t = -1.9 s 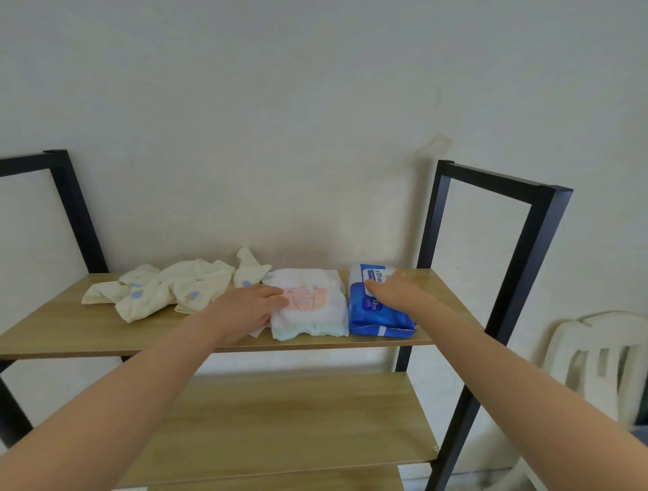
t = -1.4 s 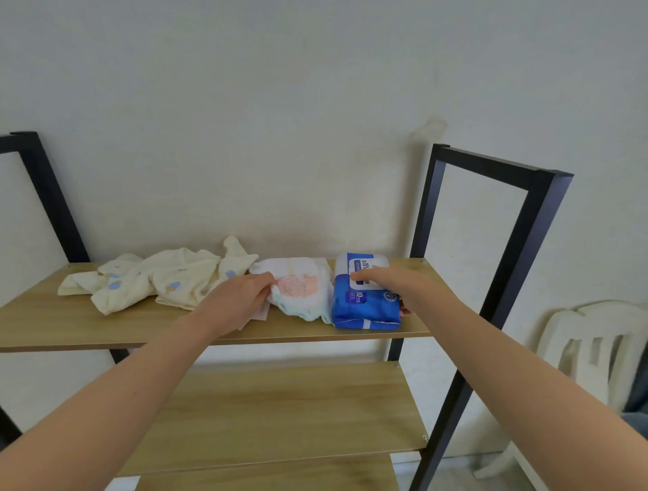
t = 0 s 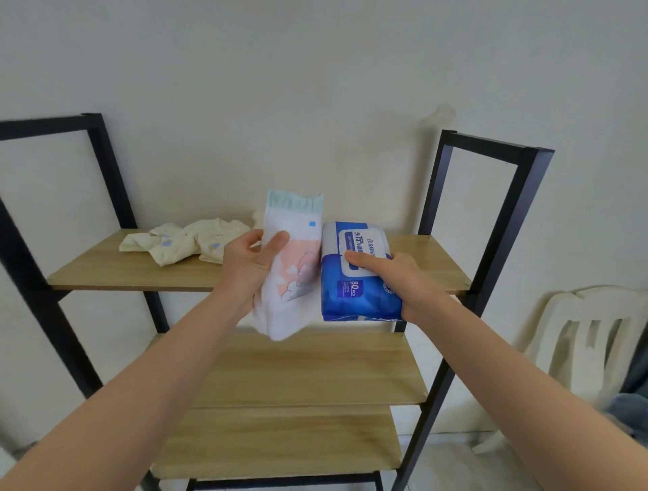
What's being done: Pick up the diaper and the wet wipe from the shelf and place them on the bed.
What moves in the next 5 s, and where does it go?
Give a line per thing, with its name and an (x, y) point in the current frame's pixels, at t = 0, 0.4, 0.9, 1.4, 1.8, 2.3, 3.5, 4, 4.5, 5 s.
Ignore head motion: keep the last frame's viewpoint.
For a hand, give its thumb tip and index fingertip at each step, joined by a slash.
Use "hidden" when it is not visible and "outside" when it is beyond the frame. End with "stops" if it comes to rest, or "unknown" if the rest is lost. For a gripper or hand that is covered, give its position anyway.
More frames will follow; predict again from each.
white diaper with pink print: (291, 265) (279, 388) outside hidden hidden hidden hidden hidden hidden hidden
blue wet wipe pack: (358, 272) (385, 369) outside outside outside outside hidden hidden hidden hidden
left hand: (287, 233)/(282, 238) (257, 364)/(262, 352) outside unknown
right hand: (346, 257)/(356, 257) (373, 356)/(378, 341) outside outside unknown

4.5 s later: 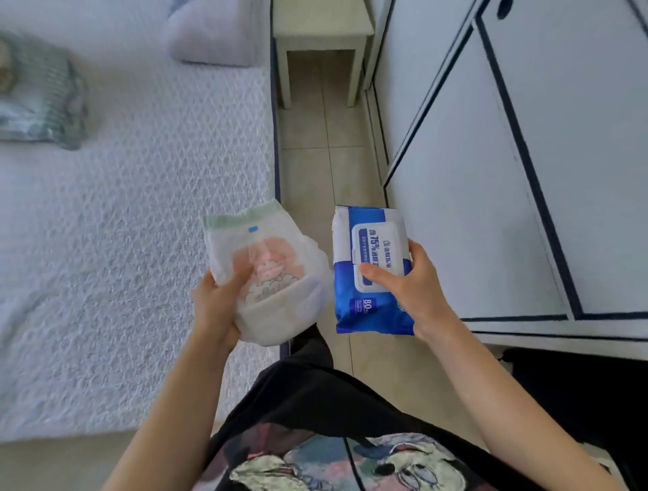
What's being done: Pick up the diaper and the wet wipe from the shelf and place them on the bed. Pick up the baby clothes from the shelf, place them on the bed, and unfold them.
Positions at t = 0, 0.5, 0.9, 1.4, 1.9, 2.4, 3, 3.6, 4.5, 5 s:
white diaper with pink print: (269, 272) (240, 168) (253, 111) (229, 82) (174, 103) (142, 128) (122, 162) (130, 175) stops
blue wet wipe pack: (373, 270) (339, 142) (327, 67) (282, 30) (215, 37) (160, 62) (127, 121) (128, 130) stops
left hand: (255, 259)/(249, 260) (227, 155)/(219, 158) (243, 104)/(232, 109) (216, 76)/(206, 88) (160, 100)/(152, 113) (129, 133)/(125, 138) (115, 167)/(115, 171) (127, 183)/(110, 194) (127, 184)/(120, 194) (148, 138)/(142, 155)
right hand: (361, 265)/(386, 243) (327, 129)/(351, 116) (316, 55)/(332, 45) (270, 17)/(279, 11) (202, 30)/(204, 16) (148, 59)/(147, 46) (119, 121)/(113, 111) (125, 129)/(116, 124) (126, 109)/(125, 110) (135, 77)/(119, 83)

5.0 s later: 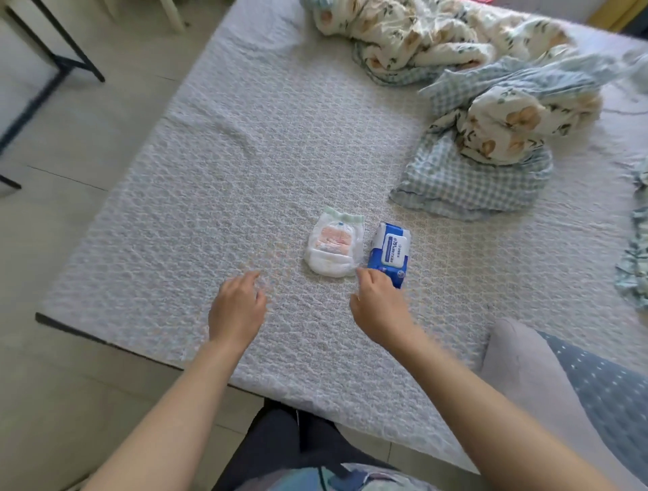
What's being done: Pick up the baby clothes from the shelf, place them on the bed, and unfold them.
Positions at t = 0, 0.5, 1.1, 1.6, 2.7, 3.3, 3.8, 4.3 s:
left hand: (260, 287)/(255, 273) (147, 425)/(146, 397) outside outside outside outside outside outside
right hand: (356, 293)/(358, 271) (215, 393)/(205, 352) outside outside outside outside outside outside

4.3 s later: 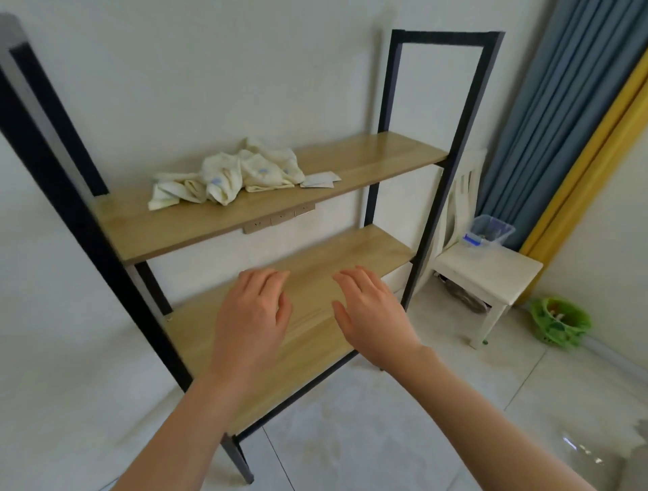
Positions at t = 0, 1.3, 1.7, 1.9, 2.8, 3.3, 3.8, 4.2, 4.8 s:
pale yellow baby onesie: (231, 174) (231, 174) (243, 169) (248, 149) (290, 154) (388, 271) (431, 433) outside outside
left hand: (280, 298)/(280, 277) (225, 163)/(209, 157) (224, 150)/(221, 148) (221, 113)/(219, 115) (246, 136)/(250, 150) (336, 230)/(338, 227) (382, 437)/(388, 450) outside outside
right hand: (338, 302)/(340, 278) (267, 155)/(251, 151) (268, 148)/(270, 147) (272, 127)/(277, 124) (295, 99)/(307, 114) (381, 192)/(384, 205) (406, 366)/(421, 372) (386, 473)/(399, 469) outside

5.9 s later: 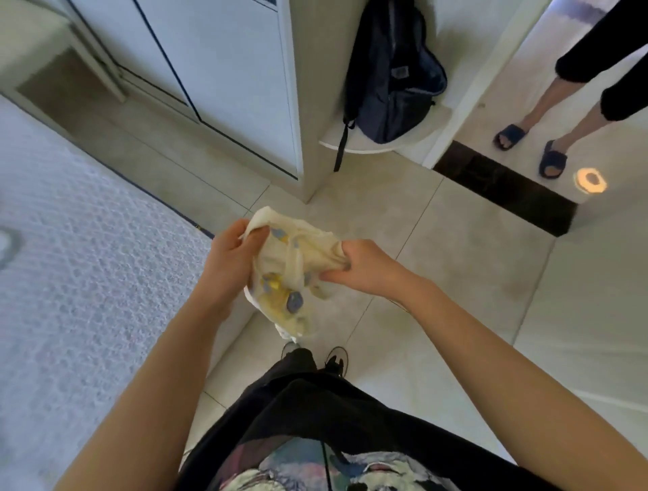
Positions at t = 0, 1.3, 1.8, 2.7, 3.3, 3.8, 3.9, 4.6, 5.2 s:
pale yellow baby onesie: (289, 268) (130, 125) (93, 127) outside (0, 230) (45, 278) (42, 281) (49, 304) (59, 306)
left hand: (263, 225)/(272, 232) (67, 117)/(86, 137) (25, 124)/(30, 131) outside outside (0, 322)/(5, 324) outside outside (4, 376)/outside
right hand: (317, 277)/(335, 270) (89, 29)/(111, 50) (29, 43)/(47, 52) outside outside outside outside outside outside

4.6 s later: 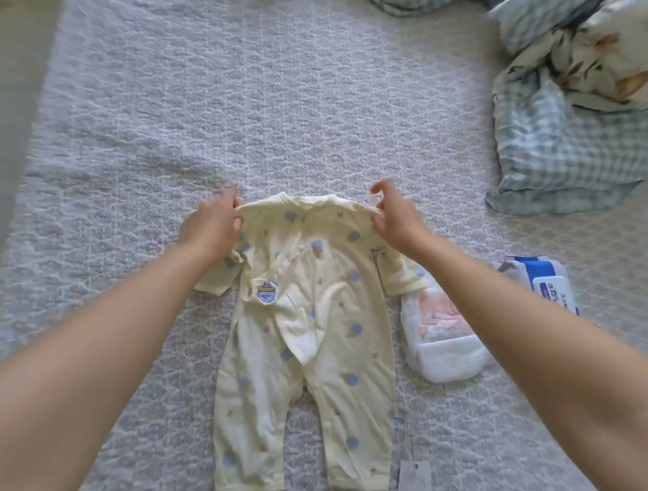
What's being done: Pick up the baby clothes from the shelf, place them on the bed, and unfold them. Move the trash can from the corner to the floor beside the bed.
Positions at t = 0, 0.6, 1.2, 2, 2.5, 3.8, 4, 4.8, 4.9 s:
pale yellow baby onesie: (309, 324) (307, 322) (310, 306) stops
left hand: (234, 212)/(232, 209) (242, 233)/(231, 199) (252, 356)/(243, 312) outside unknown
right hand: (377, 214)/(373, 195) (372, 230)/(376, 199) (373, 337)/(374, 292) outside unknown

